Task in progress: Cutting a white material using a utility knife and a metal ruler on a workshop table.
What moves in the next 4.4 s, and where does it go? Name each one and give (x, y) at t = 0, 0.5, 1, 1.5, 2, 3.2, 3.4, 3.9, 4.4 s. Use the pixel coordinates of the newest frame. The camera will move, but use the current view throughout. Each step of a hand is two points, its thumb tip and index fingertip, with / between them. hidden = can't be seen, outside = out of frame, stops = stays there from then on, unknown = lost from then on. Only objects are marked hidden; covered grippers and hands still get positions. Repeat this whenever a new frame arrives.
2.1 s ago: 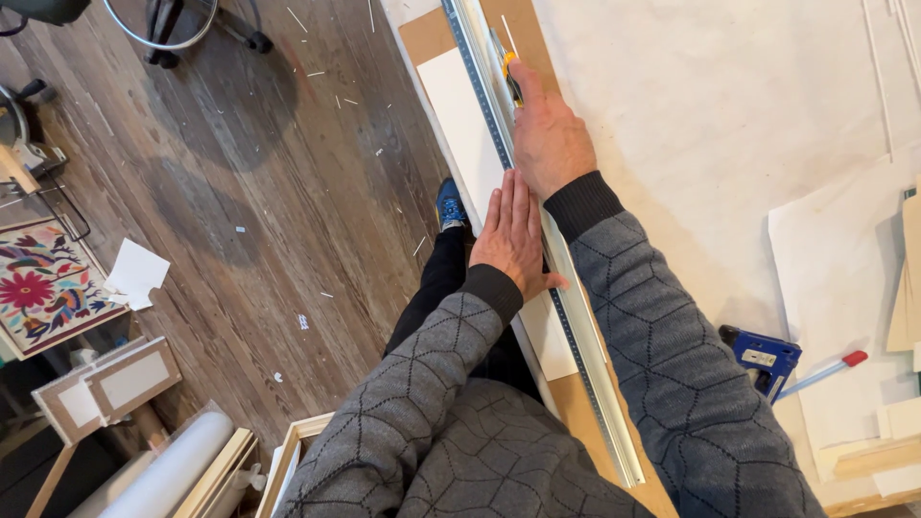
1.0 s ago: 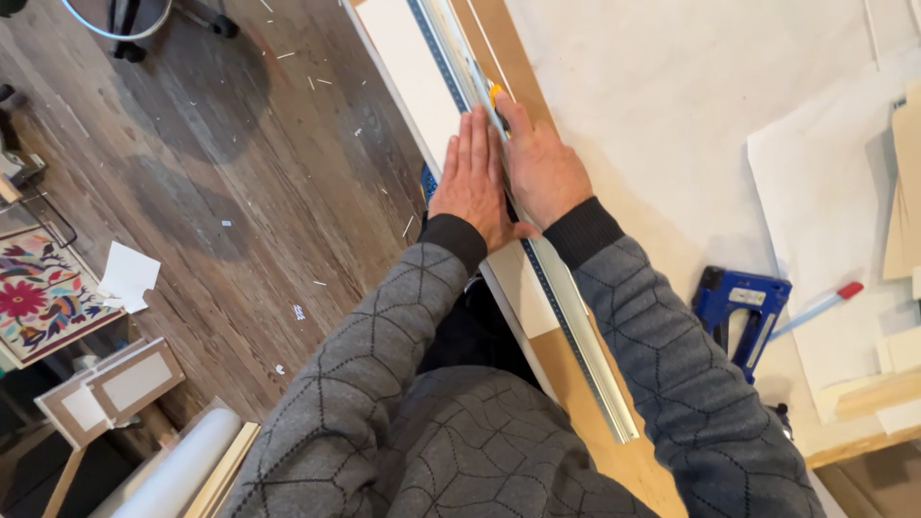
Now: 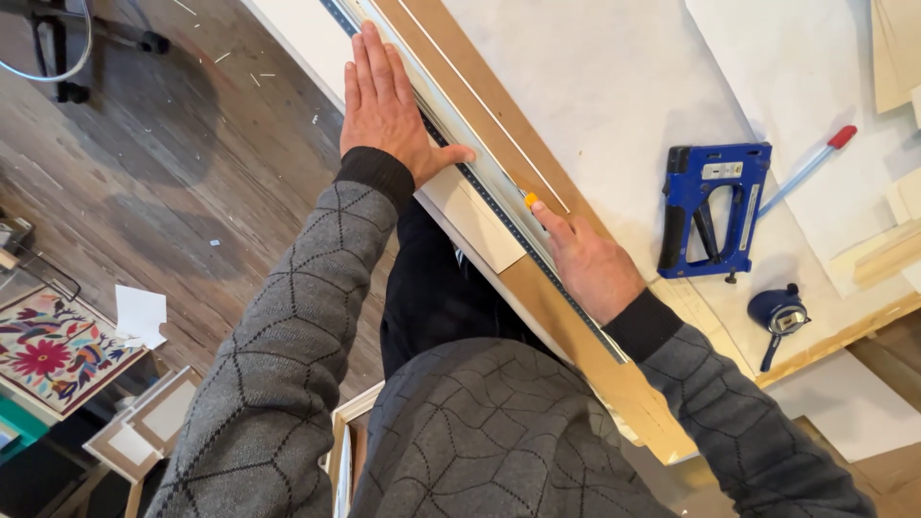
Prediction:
yellow and black utility knife: (534, 204) (566, 246) (608, 297) (453, 76) outside (440, 82) (495, 151) (579, 262) (572, 207)
right hand: (549, 248)/(539, 207) (582, 291)/(572, 251) (621, 336)/(615, 295) (470, 119)/(453, 65) outside (464, 129)/(449, 79) (517, 195)/(504, 152) (597, 306)/(589, 266) (579, 243)/(580, 196)

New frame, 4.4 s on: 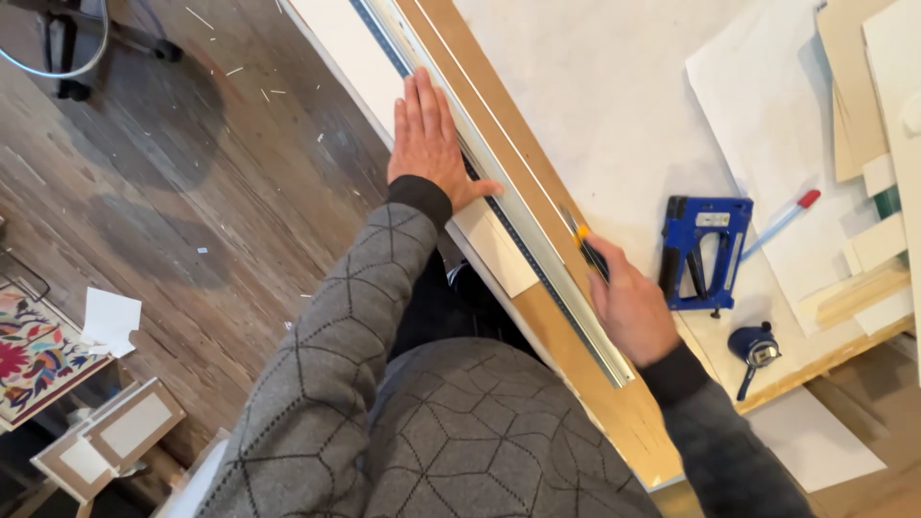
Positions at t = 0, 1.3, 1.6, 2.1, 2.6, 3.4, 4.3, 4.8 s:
yellow and black utility knife: (587, 245) outside (412, 6) (528, 191) (578, 280) (619, 317) (650, 393) (640, 402)
long metal ruler: (482, 165) (482, 165) (482, 165) (482, 165) (482, 165) (482, 165) (496, 159) (504, 171)
left hand: (500, 186)/(435, 83) (506, 187)/(437, 85) (504, 188)/(435, 81) (500, 181)/(432, 71) (500, 180)/(430, 68) (501, 171)/(434, 55) (392, 5)/outside (382, 15)/outside
right hand: (591, 277)/(595, 235) (400, 1)/outside (427, 44)/outside (541, 232)/(536, 191) (593, 322)/(587, 285) (609, 337)/(628, 329) (618, 377)/(622, 397) (620, 381)/(632, 391)

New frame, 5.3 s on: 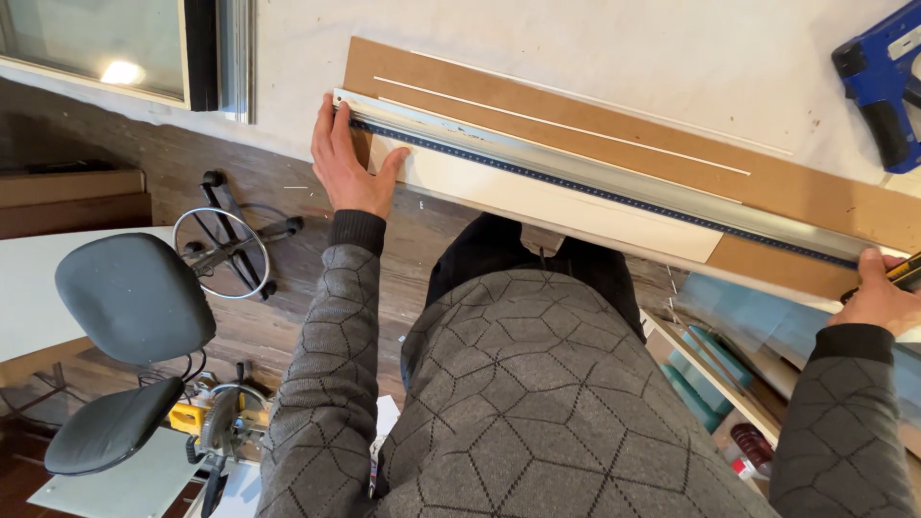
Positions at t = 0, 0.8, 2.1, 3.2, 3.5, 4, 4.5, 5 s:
yellow and black utility knife: (901, 273) (894, 277) (883, 260) (880, 242) (880, 242) (882, 240) (870, 274) (879, 289)
left hand: (405, 155)/(340, 104) (399, 152)/(374, 107) (384, 153)/(358, 105) (368, 156)/(348, 115) (369, 156)/(348, 115) (369, 156)/(345, 112) (403, 150)/(378, 102) (402, 151)/(376, 105)
right hand: (868, 259)/(887, 262) (863, 257)/(873, 264) (824, 257)/(849, 265) (819, 240)/(831, 252) (822, 240)/(832, 254) (824, 238)/(831, 252) (853, 272)/(853, 269) (856, 275)/(860, 276)

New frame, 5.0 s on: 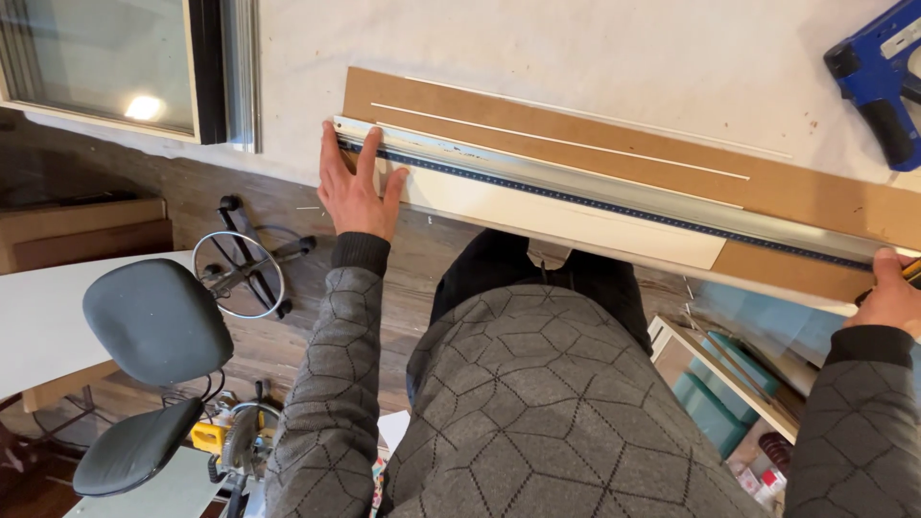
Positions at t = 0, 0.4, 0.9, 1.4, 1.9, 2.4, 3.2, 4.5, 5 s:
yellow and black utility knife: (911, 270) (917, 268) outside (894, 222) (899, 223) (905, 224) (811, 200) (485, 78) (345, 119)
long metal ruler: (574, 184) (573, 185) (570, 185) (549, 178) (558, 177) (559, 175) (498, 158) stops
left hand: (403, 173)/(374, 131) (403, 172)/(374, 131) (398, 174)/(368, 133) (364, 180)/(338, 141) (367, 180)/(342, 141) (398, 174)/(415, 145) (482, 169)/(422, 155) (520, 164)/(409, 148) (518, 163)/(413, 143)
right hand: (884, 258)/(889, 258) (881, 258)/(896, 259) (870, 248)/(903, 254) (834, 226)/(845, 238) (839, 226)/(848, 240) (844, 227)/(853, 242) (780, 213)/(780, 218) (510, 103)/(483, 57) (378, 130)/(342, 109)

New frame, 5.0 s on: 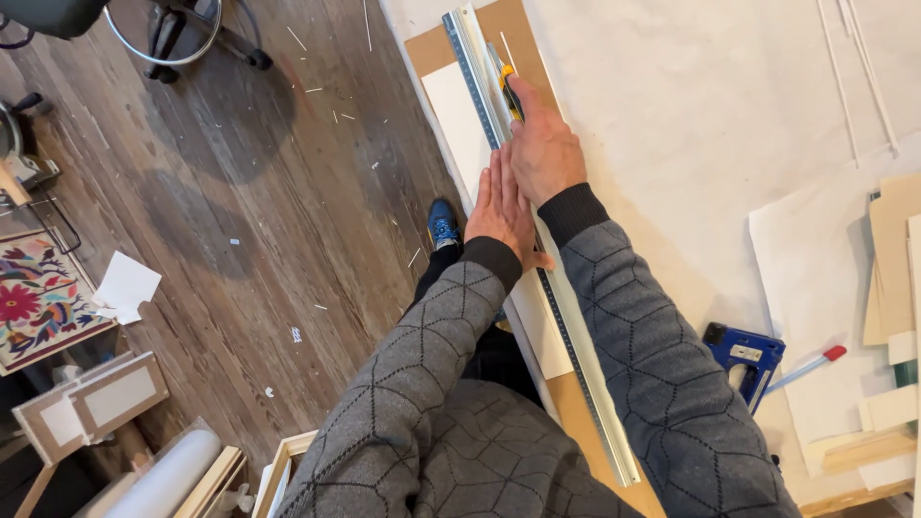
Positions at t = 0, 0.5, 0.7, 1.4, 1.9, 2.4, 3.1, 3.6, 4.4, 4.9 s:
yellow and black utility knife: (509, 86) (509, 83) (506, 82) (554, 206) (594, 314) (618, 390) (651, 409) (549, 160) (513, 87) (558, 212)
right hand: (516, 127)/(518, 78) (517, 127)/(517, 80) (511, 131)/(514, 79) (559, 252)/(562, 209) (597, 358)/(601, 321) (621, 432)/(624, 397) (643, 438)/(660, 411) (550, 196)/(553, 154) (519, 131)/(524, 84) (563, 258)/(565, 216)

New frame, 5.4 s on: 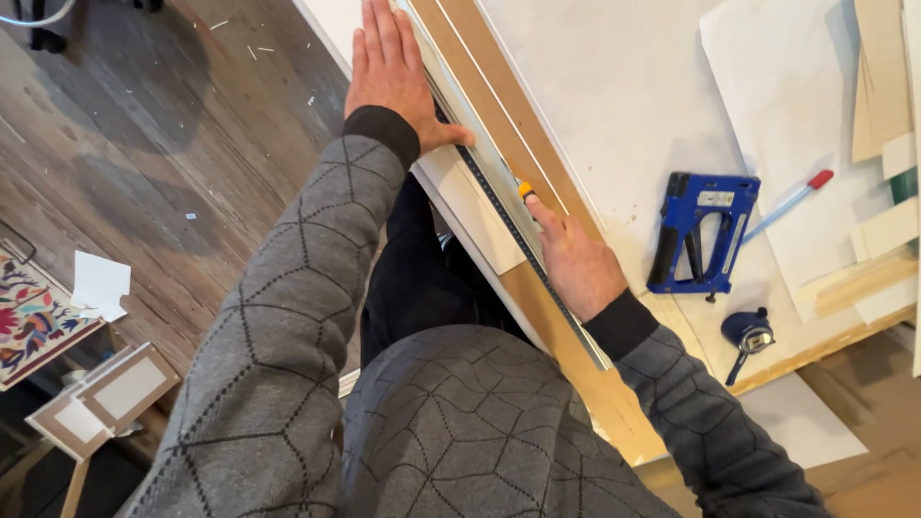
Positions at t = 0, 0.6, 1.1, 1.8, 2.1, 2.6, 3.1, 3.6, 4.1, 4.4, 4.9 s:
yellow and black utility knife: (528, 196) (564, 255) (606, 307) outside outside outside (481, 123) (553, 238) (604, 309) (566, 235) (554, 190)
thin white strip: hidden hidden hidden hidden hidden hidden hidden hidden (478, 118) (478, 118) (491, 78)
left hand: (472, 137)/(392, 6) (470, 135)/(397, 4) (474, 138)/(394, 7) (477, 146)/(396, 24) (475, 145)/(399, 25) (473, 149)/(398, 19) (469, 143)/(391, 13) (469, 138)/(391, 5) (467, 137)/(392, 3) (472, 143)/(392, 5) (464, 139)/(384, 3)
right hand: (540, 240)/(537, 201) (573, 298)/(570, 260) (611, 348)/(608, 309) outside outside (402, 12)/outside (498, 174)/(490, 130) (568, 287)/(559, 245) (617, 353)/(612, 312) (564, 267)/(569, 227) (551, 227)/(563, 183)

